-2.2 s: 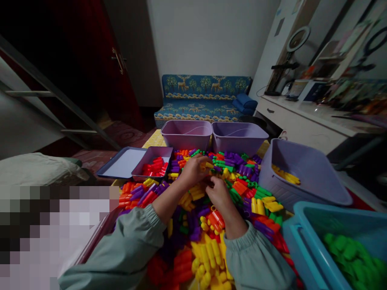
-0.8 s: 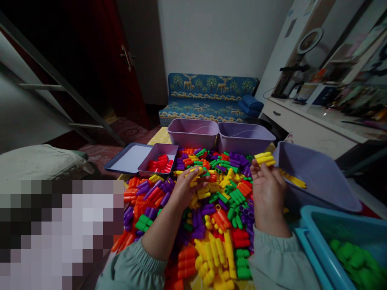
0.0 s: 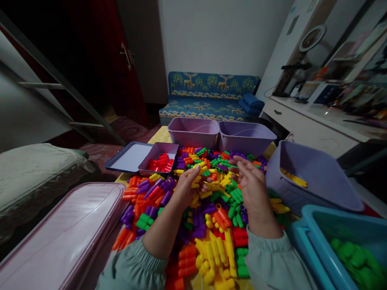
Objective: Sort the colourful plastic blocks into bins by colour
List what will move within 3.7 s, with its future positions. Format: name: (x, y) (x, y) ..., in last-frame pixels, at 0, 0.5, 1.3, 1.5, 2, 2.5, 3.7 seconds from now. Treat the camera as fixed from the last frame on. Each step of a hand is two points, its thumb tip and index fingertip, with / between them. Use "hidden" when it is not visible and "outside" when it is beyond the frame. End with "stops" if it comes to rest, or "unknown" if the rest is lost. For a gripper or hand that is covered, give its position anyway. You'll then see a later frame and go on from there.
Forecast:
yellow plastic block: (199, 168) (209, 172) hidden hidden hidden hidden hidden
small yellow plastic block: (196, 182) (201, 183) (195, 180) (194, 176) (217, 174) hidden hidden
yellow plastic block: hidden hidden hidden hidden hidden (207, 187) (218, 171)
left hand: (202, 166)/(206, 170) (207, 170)/(216, 177) (200, 165)/(205, 164) (193, 160)/(204, 162) (203, 167)/(209, 160) (198, 188)/(197, 181) (210, 179)/(203, 168)
right hand: (238, 161)/(235, 158) (205, 177)/(208, 177) (283, 160)/(283, 164) (257, 158)/(255, 157) (210, 176)/(208, 168) (211, 191)/(211, 180) (210, 177)/(213, 167)

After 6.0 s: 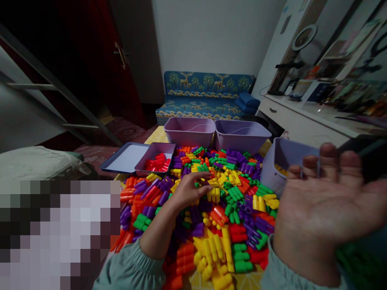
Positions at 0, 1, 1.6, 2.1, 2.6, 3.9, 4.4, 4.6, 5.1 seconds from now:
yellow plastic block: hidden (203, 173) (310, 169) hidden hidden hidden hidden hidden hidden
green plastic block: hidden hidden hidden hidden hidden (212, 178) (321, 157) hidden hidden
left hand: (213, 187)/(212, 176) (203, 177)/(202, 169) (185, 189)/(195, 183) (200, 187)/(206, 166) (208, 188)/(213, 185) (206, 183)/(207, 170) (206, 181)/(207, 175) stops

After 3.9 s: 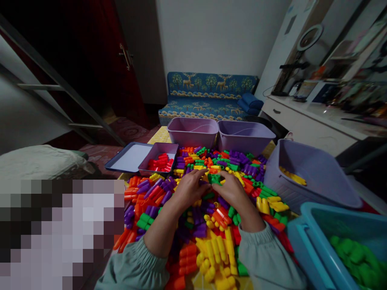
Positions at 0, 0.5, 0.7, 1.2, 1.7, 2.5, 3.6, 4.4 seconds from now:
green plastic block: (215, 179) (329, 159) hidden hidden hidden hidden hidden hidden
pile of colourful plastic blocks: (207, 213) (207, 213) (207, 213) (207, 213) (207, 213) (199, 209) (204, 205) (203, 207)
left hand: (209, 184)/(210, 171) (209, 181)/(210, 176) (209, 182)/(211, 177) (208, 182)/(210, 178) (191, 166)/(192, 158) (176, 286)/(182, 244) (188, 249)/(198, 211) (205, 194)/(210, 174)
right hand: (215, 183)/(215, 176) (333, 161)/(320, 153) unknown

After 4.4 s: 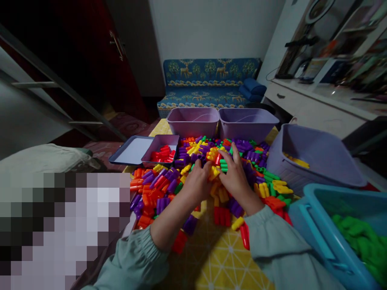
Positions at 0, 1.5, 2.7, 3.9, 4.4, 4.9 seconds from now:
purple plastic block: hidden hidden (215, 161) (221, 154) stops
pile of colourful plastic blocks: (207, 193) (210, 185) stops
left hand: (208, 181)/(212, 162) (201, 167)/(209, 157) (213, 158)/(210, 155) (211, 156)/(205, 146) (211, 157)/(206, 147) (213, 158)/(209, 147)
right hand: (221, 167)/(218, 150) (221, 168)/(215, 159) (215, 159)/(214, 160) (221, 157)/(220, 155) (221, 156)/(220, 155) (221, 156)/(219, 157)

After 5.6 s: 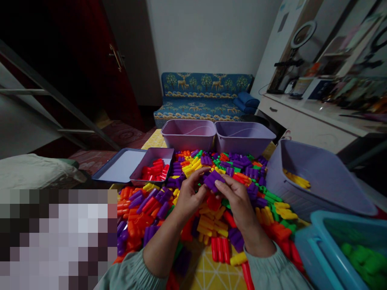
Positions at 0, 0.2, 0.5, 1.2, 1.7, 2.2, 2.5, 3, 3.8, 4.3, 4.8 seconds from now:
purple plastic block: (214, 181) (211, 180) (206, 179) (240, 121) hidden hidden hidden hidden hidden hidden hidden
small purple plastic block: hidden hidden hidden (204, 176) (208, 177) (241, 123) hidden hidden hidden hidden hidden
yellow plastic block: hidden hidden hidden hidden hidden hidden hidden (214, 184) (218, 182) (223, 173) (221, 178)
yellow plastic block: hidden hidden hidden hidden hidden hidden hidden (205, 182) (202, 177) (203, 177) (200, 175)
left hand: (209, 184)/(211, 169) (207, 185)/(208, 165) (205, 186)/(208, 167) (207, 183)/(206, 169) (205, 177)/(206, 166) (205, 180)/(209, 173) (200, 180)/(204, 172) (204, 193)/(208, 173) (208, 180)/(205, 166) (202, 174)/(203, 170) (204, 175)/(199, 172)
right hand: (215, 181)/(210, 179) (212, 182)/(209, 181) (209, 185)/(206, 181) (236, 130)/(231, 137) (207, 183)/(208, 177) (231, 141)/(236, 139) (229, 166)/(231, 166) (212, 188)/(207, 171) (209, 187)/(206, 170) (214, 170)/(216, 165) (212, 177)/(213, 169)

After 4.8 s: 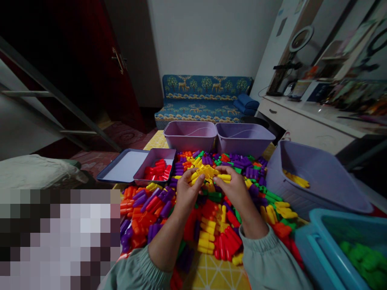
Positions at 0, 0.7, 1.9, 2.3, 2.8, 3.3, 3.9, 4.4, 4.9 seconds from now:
yellow plastic block: (223, 177) (242, 158) hidden hidden hidden hidden hidden hidden hidden
yellow plastic block: (202, 175) (197, 178) (212, 183) (256, 156) (319, 173) hidden hidden hidden hidden
red plastic block: hidden hidden hidden hidden hidden hidden (210, 177) (202, 173) (190, 168)
left hand: (206, 174)/(201, 172) (206, 177)/(203, 168) (206, 190)/(211, 177) (205, 187)/(209, 181) (204, 185)/(210, 179) (203, 184)/(208, 175) (218, 187)/(213, 167) (205, 175)/(205, 170) (191, 166)/(190, 164)
right hand: (213, 177)/(215, 169) (240, 162)/(240, 166) (214, 188)/(210, 181) (253, 158)/(256, 155) (332, 172)/(303, 161) (231, 184)/(238, 169) (211, 174)/(213, 169) (210, 175)/(209, 173) (212, 176)/(213, 172)

